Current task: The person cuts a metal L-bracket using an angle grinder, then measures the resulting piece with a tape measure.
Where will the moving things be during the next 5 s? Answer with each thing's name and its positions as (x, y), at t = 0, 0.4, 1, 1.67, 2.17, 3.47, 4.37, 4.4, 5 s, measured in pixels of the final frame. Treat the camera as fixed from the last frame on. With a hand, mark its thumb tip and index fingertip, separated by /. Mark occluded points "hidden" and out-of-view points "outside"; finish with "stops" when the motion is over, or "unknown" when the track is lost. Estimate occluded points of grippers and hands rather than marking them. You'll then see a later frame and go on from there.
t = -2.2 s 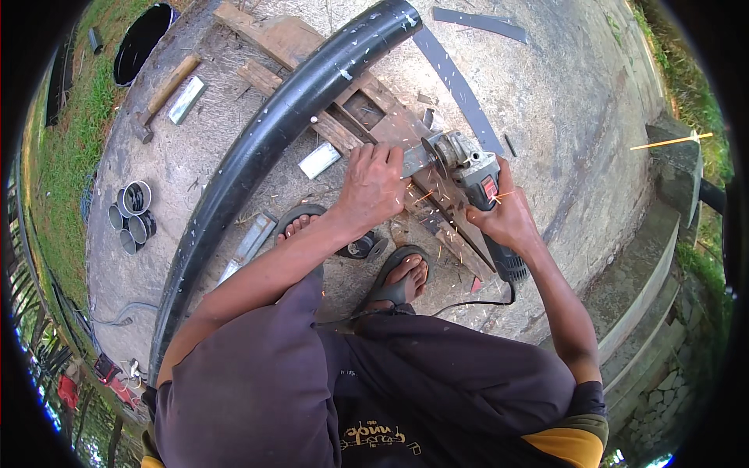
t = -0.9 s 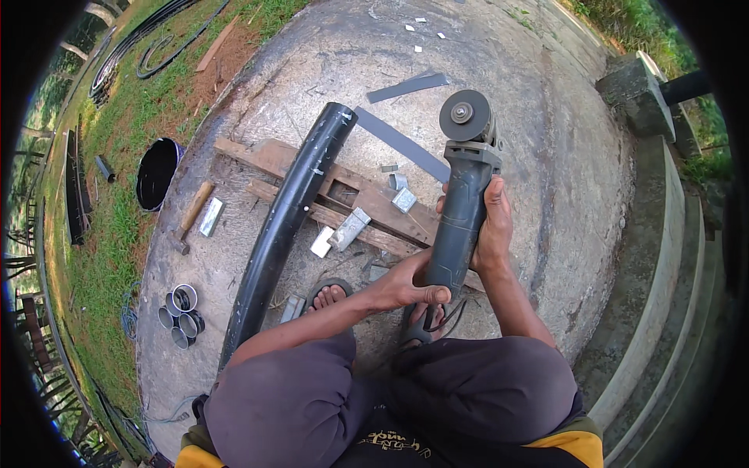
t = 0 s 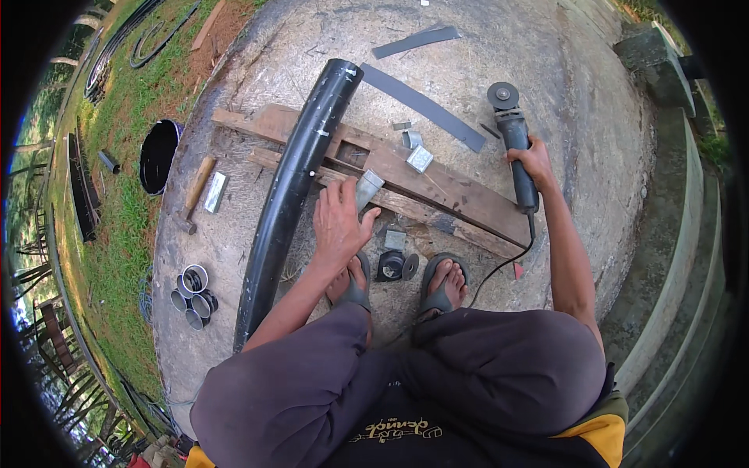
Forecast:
angle grinder: (516, 146) (518, 145) (520, 143) (521, 148) (518, 147) (479, 173) (497, 176) (496, 178) (485, 190)
long galvanized rectangular tube piece: (366, 191) (370, 188) (371, 184) hidden hidden (359, 181) (384, 176) (386, 175) (396, 173)
short galvanized tube piece: (419, 159) (419, 159) (419, 159) (419, 159) (424, 120) (419, 123) stops
left hand: (373, 209)/(354, 179) (368, 200)/(366, 181) (368, 196)/(371, 173) (411, 176)/(422, 144) (420, 130)/(426, 92) (476, 259)/(483, 250) (383, 185)/(370, 178) (386, 186)/(373, 178) (390, 193)/(383, 176)
right hand: (508, 155)/(517, 143) (510, 156)/(517, 150) (511, 152)/(516, 150) (511, 153)/(517, 149) (509, 155)/(517, 150) (520, 150)/(465, 160) (485, 179)/(494, 166) (484, 184)/(494, 165) (478, 206)/(485, 154)

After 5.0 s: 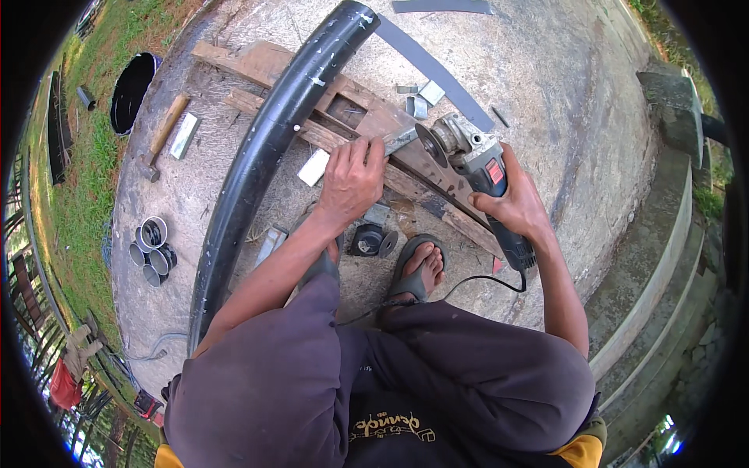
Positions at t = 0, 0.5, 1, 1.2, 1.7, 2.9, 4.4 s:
left hand: (382, 161)/(378, 141) (384, 161)/(380, 147) (380, 161)/(380, 155) (382, 163)/(380, 153) (401, 176)/(385, 151) stops
right hand: (479, 198)/(495, 142) (475, 196)/(490, 142) (471, 194)/(489, 138) (470, 192)/(488, 136) (479, 209)/(503, 157) stops

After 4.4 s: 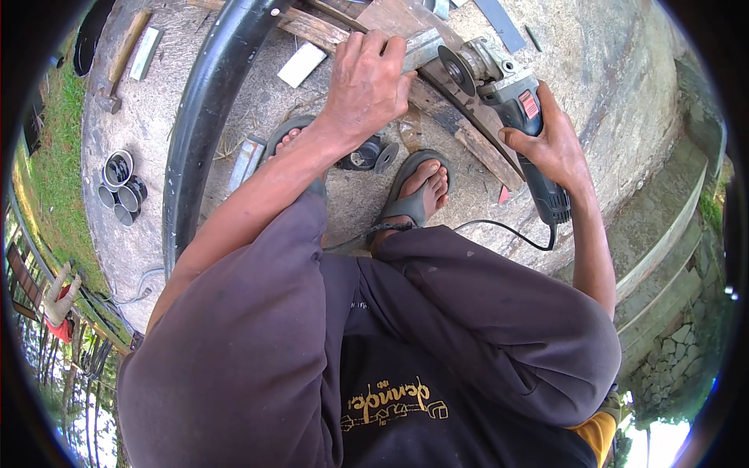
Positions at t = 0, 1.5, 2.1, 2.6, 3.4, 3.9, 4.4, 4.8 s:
angle grinder: (522, 115) (517, 105) (512, 94) (525, 95) (516, 112) (512, 105) (510, 101) (510, 99)
right hand: (508, 134)/(532, 87) (506, 124)/(527, 71) (500, 111)/(524, 65) (506, 110)/(528, 66) (507, 131)/(527, 77) (500, 119)/(522, 70) (500, 115)/(525, 66) (501, 112)/(524, 65)

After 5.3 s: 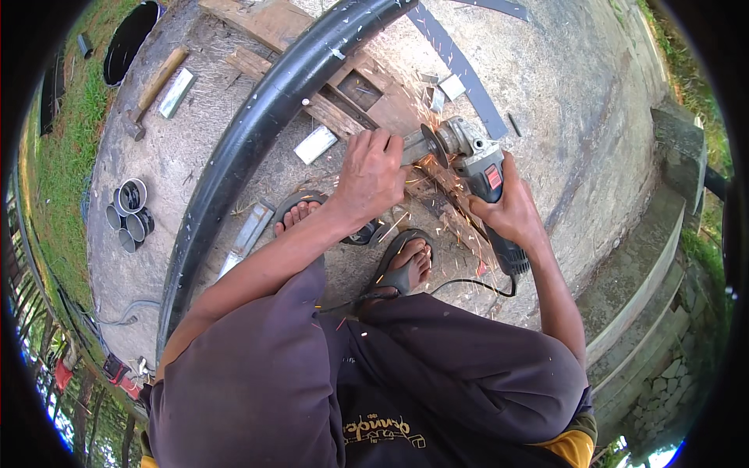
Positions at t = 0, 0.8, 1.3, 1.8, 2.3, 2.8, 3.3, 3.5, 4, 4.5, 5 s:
angle grinder: (486, 183) (487, 181) (486, 202) (507, 207) (487, 199) (476, 196) (515, 214) (528, 204) (520, 165) (547, 151) (542, 159)
long galvanized rectangular tube piece: (411, 149) (411, 149) (409, 146) (393, 130) (389, 132) (378, 126) (379, 117) stops
left hand: (402, 169)/(396, 144) (401, 170)/(397, 143) (400, 168)/(395, 142) (394, 152)/(388, 113) (387, 153)/(384, 111) (381, 145)/(369, 110) (384, 133)/(370, 100) (400, 145)/(383, 106) (473, 255)/(453, 180) (374, 198)/(378, 164) (366, 163)/(376, 133)
right hand: (474, 197)/(499, 154) (477, 199)/(500, 149) (478, 218)/(499, 174) (493, 224)/(532, 171) (474, 218)/(522, 161) (465, 216)/(509, 160) (529, 211)/(527, 188) (558, 210)/(535, 187) (485, 171)/(503, 149) (537, 168)/(554, 153) (531, 168)/(552, 165)

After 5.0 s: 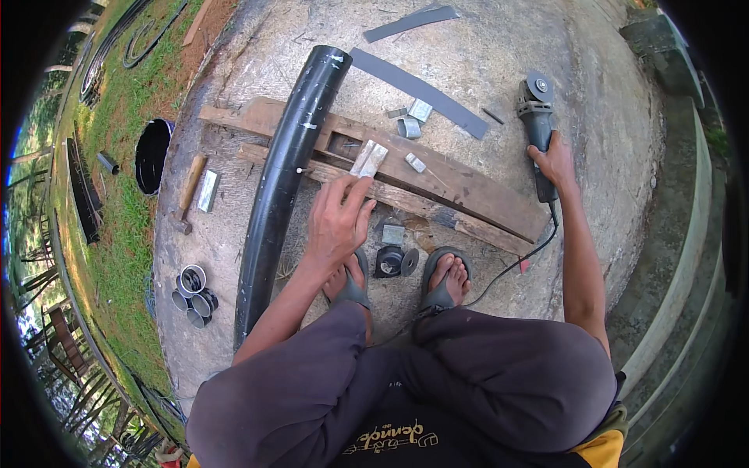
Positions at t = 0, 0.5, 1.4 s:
left hand: (370, 203)/(367, 175) (410, 176)/(421, 152) (335, 226)/(323, 201)

